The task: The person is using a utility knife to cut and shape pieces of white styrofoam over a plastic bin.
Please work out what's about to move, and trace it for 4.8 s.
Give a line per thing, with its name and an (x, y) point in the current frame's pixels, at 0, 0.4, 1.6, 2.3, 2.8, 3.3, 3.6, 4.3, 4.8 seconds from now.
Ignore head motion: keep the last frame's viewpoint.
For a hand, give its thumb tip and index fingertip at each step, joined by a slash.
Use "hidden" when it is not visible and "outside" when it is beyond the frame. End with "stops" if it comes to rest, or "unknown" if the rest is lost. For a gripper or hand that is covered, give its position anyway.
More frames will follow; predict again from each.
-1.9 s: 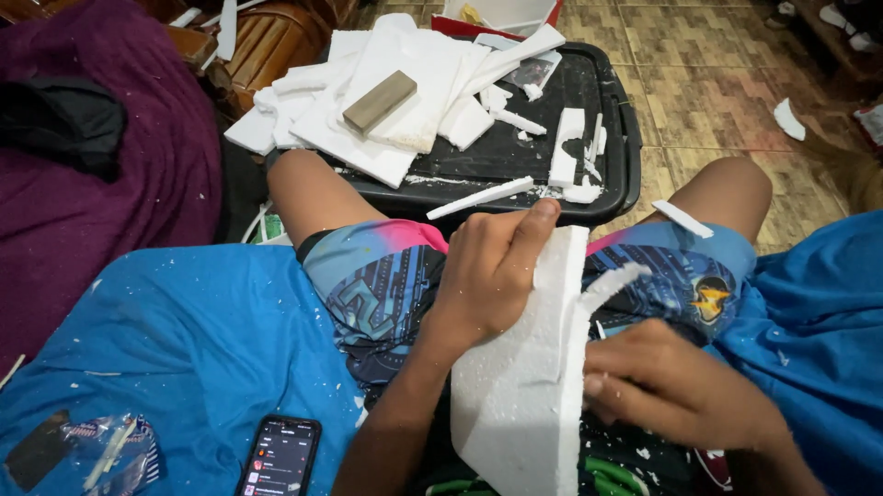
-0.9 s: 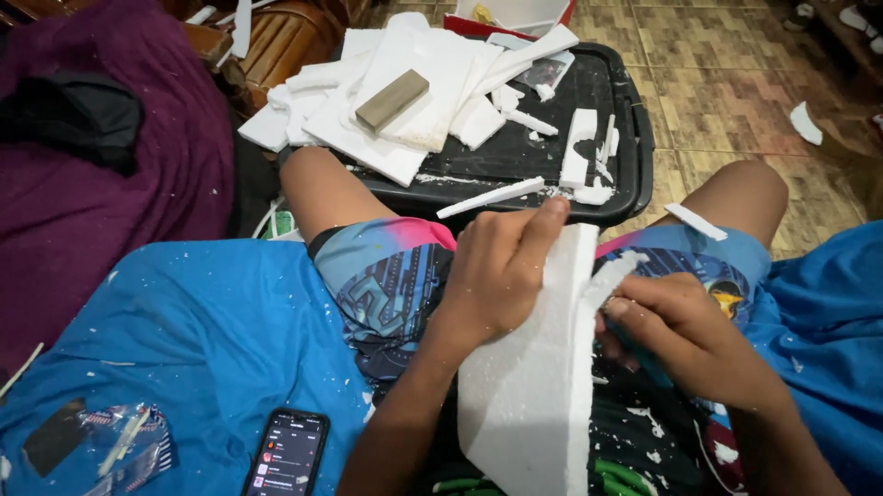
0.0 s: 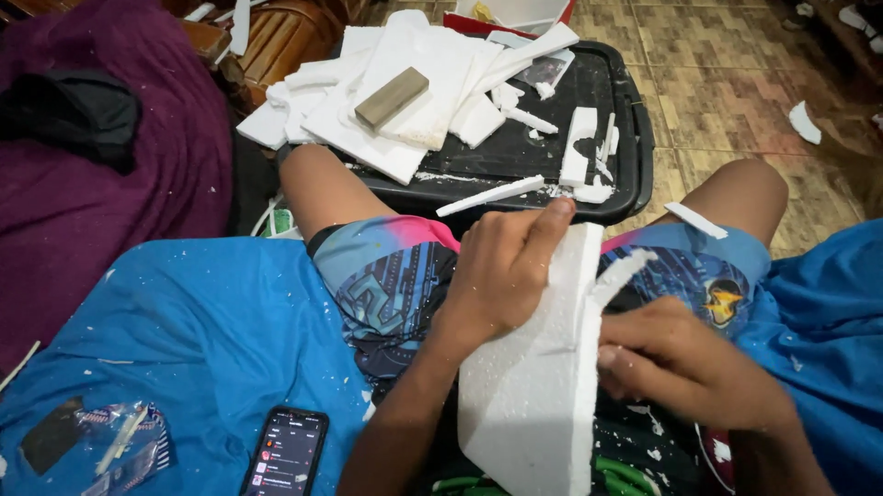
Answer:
white styrofoam slab: (534, 369) (524, 364) (527, 358) (530, 360) (529, 356) (515, 356) (531, 365) (530, 368) (523, 355)
teal utility knife: hidden hidden hidden (645, 290) (628, 369) (611, 447) (652, 317) hidden hidden
left hand: (564, 203)/(524, 268) (544, 196)/(502, 255) (549, 186)/(511, 241) (556, 190)/(532, 255) (548, 185)/(518, 250) (522, 191)/(513, 255) (553, 197)/(525, 269) (560, 200)/(518, 260) (533, 187)/(500, 251)
right hand: (592, 356)/(619, 391) (586, 423)/(613, 455) (582, 408)/(604, 433) (647, 289)/(648, 326) (589, 377)/(610, 410) (608, 442)/(650, 465) (645, 306)/(647, 348) (590, 406)/(600, 431) (651, 454)/(677, 476)

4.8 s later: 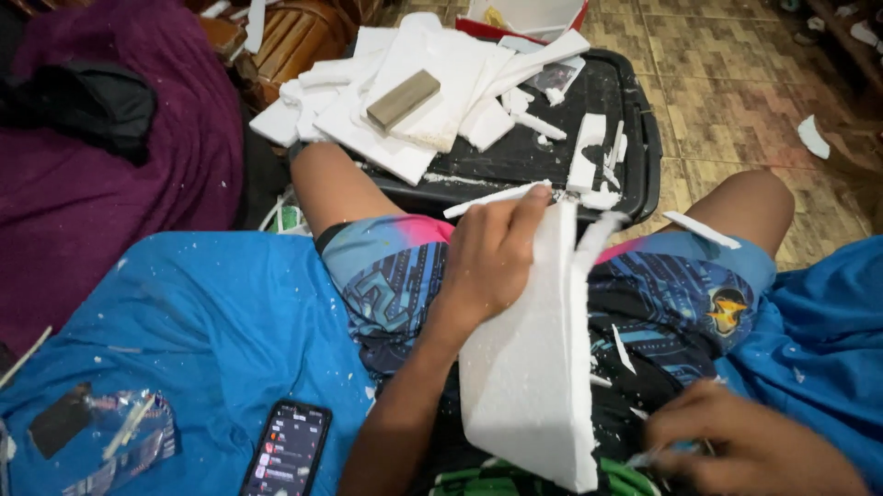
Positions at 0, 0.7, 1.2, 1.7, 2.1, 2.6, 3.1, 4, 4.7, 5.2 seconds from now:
white styrofoam slab: (528, 353) (537, 365) (529, 358) (533, 360) (541, 368) (532, 359) (532, 359) (545, 374) (537, 362) (518, 340)
teal utility knife: hidden hidden hidden (673, 355) (647, 359) hidden hidden (645, 370) (629, 425) (620, 455)
left hand: (543, 188)/(509, 250) (573, 203)/(532, 263) (552, 195)/(511, 250) (556, 197)/(519, 259) (579, 204)/(533, 267) (561, 199)/(521, 258) (555, 198)/(514, 255) (581, 214)/(541, 277) (563, 206)/(523, 262) (526, 197)/(529, 248)
right hand: (651, 455)/(677, 478) (601, 360)/(623, 392) (580, 431)/(618, 458) (650, 319)/(648, 361) (609, 305)/(622, 351) (591, 413)/(613, 446) (583, 436)/(606, 468) (621, 314)/(626, 365) (583, 433)/(597, 469) (644, 467)/(618, 429)

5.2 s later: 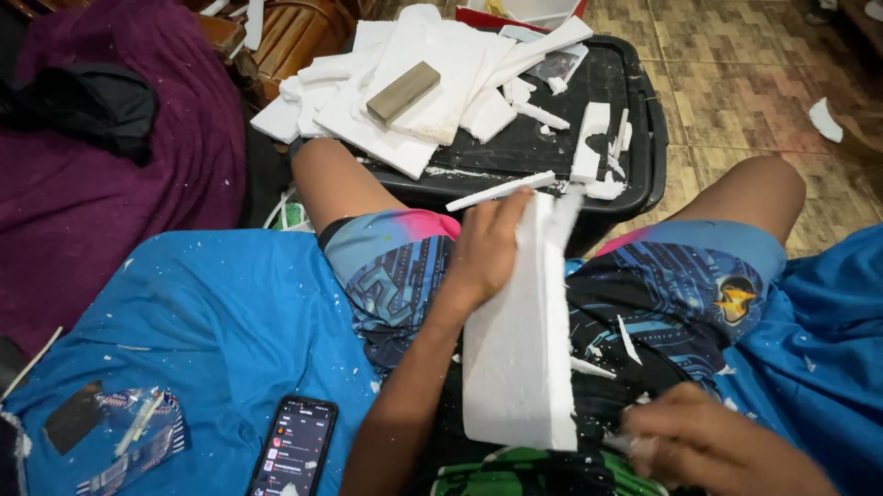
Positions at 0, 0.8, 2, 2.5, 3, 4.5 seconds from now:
white styrofoam slab: (519, 333) (538, 358) (535, 350) (525, 339) (532, 349) (537, 345)
teal utility knife: (624, 446) (657, 427) hidden (633, 409) (646, 418) hidden
left hand: (524, 189)/(529, 241) (561, 200)/(531, 267) (545, 199)/(513, 259) (530, 193)/(518, 250) (546, 198)/(516, 257) (545, 202)/(526, 258)
right hand: (649, 458)/(622, 421) (608, 374)/(622, 423) (602, 433)/(616, 471) (621, 395)/(644, 449) (607, 379)/(619, 428) (593, 423)/(569, 460)

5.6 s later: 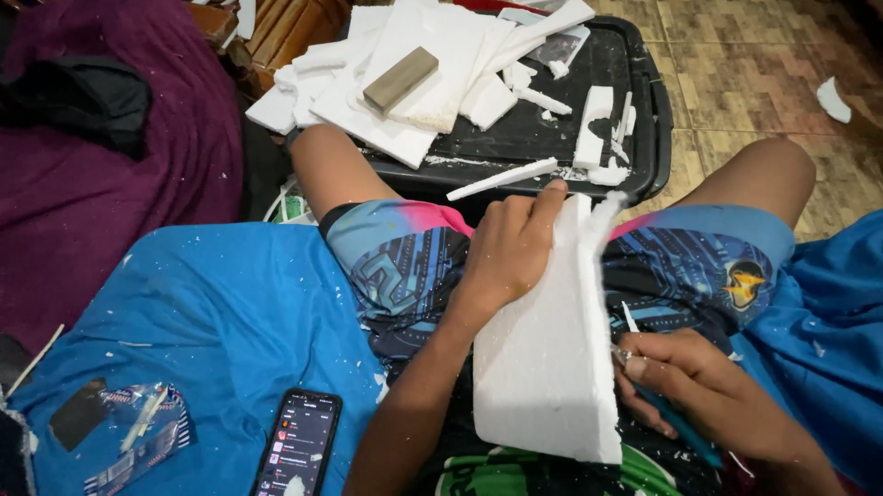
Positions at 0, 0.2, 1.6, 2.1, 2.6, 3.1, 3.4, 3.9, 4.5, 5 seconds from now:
white styrofoam slab: (546, 338) (548, 341) (545, 348) (546, 346) (536, 340) (537, 338) (524, 330) (530, 337) (535, 342) (537, 346)
teal utility knife: (662, 408) (664, 410) hidden hidden hidden (619, 447) (623, 467) (643, 425) (628, 426) hidden
left hand: (559, 182)/(533, 254) (567, 178)/(534, 251) (579, 194)/(540, 260) (570, 197)/(532, 259) (557, 195)/(517, 252) (556, 196)/(515, 248) (527, 189)/(540, 208) (547, 195)/(520, 248) (545, 204)/(531, 255) (564, 207)/(528, 258)
right hand: (620, 352)/(639, 411) (618, 358)/(640, 415) (598, 417)/(556, 400) (584, 423)/(630, 472) (592, 441)/(640, 478) (624, 445)/(596, 427) (610, 458)/(641, 492) (602, 386)/(615, 436) (593, 398)/(608, 444) (615, 438)/(588, 432)

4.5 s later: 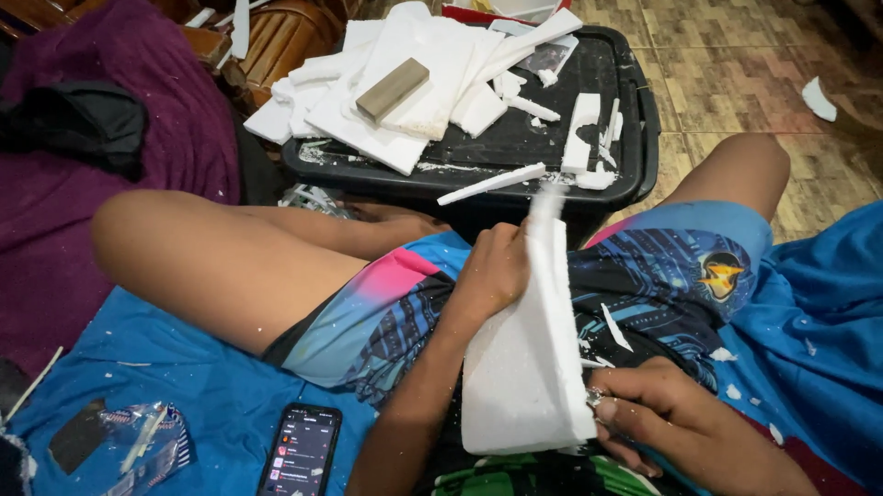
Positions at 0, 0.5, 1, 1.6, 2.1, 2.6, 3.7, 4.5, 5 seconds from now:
white styrofoam slab: (528, 350) (530, 353) (523, 349) (515, 345) (513, 362) stops
teal utility knife: (621, 430) hidden hidden (649, 401) (634, 311) (623, 303) (616, 307) (615, 316) (617, 328)
long ragged styrofoam strip: hidden hidden (603, 321) (604, 369) stops
left hand: (533, 214)/(522, 263) (552, 217)/(518, 267) (536, 228)/(553, 218) (542, 205)/(508, 254) (567, 219)/(550, 281) (565, 217)/(554, 287) (566, 212)/(562, 286) stops
right hand: (585, 403)/(602, 449) (609, 443)/(584, 437) (591, 450)/(652, 482) (608, 356)/(631, 406) (600, 250)/(597, 286) (590, 237)/(578, 275) (584, 238)/(576, 281) (580, 255)/(571, 291) (581, 265)/(574, 300)

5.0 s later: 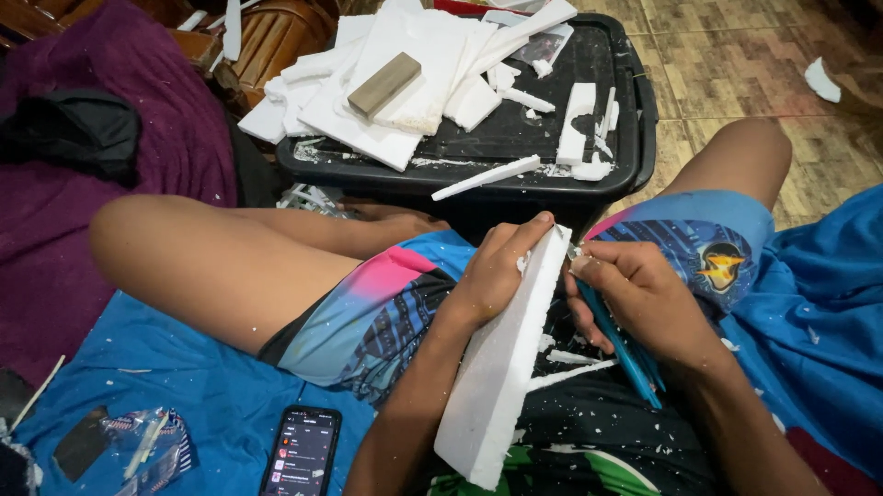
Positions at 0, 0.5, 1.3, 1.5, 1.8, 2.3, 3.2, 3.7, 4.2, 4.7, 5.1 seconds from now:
white styrofoam slab: (502, 358) (501, 357) (508, 369) (512, 374) (514, 376) (482, 342) (483, 327) (486, 329) stops
teal utility knife: (610, 324) (609, 339) (651, 318) (635, 317) (633, 320) (579, 281) (569, 267) (573, 289) (563, 305) (577, 319) (610, 287)
left hand: (550, 211)/(550, 278) (539, 209)/(542, 273) (561, 220)/(525, 272) (570, 226)/(547, 283) (573, 229)/(538, 282) (499, 198)/(516, 250) (463, 182)/(488, 228) (469, 170)/(500, 225) (472, 179)/(501, 224) (482, 172)/(501, 229) (482, 169)/(490, 226)
right hand: (573, 261)/(567, 297) (562, 273)/(562, 310) (613, 253)/(609, 289) (602, 258)/(600, 293) (599, 259)/(597, 295) (525, 217)/(526, 259) (500, 209)/(516, 258) (507, 242)/(523, 283) (515, 257)/(530, 303) (523, 272)/(538, 320) (567, 292)/(596, 327)

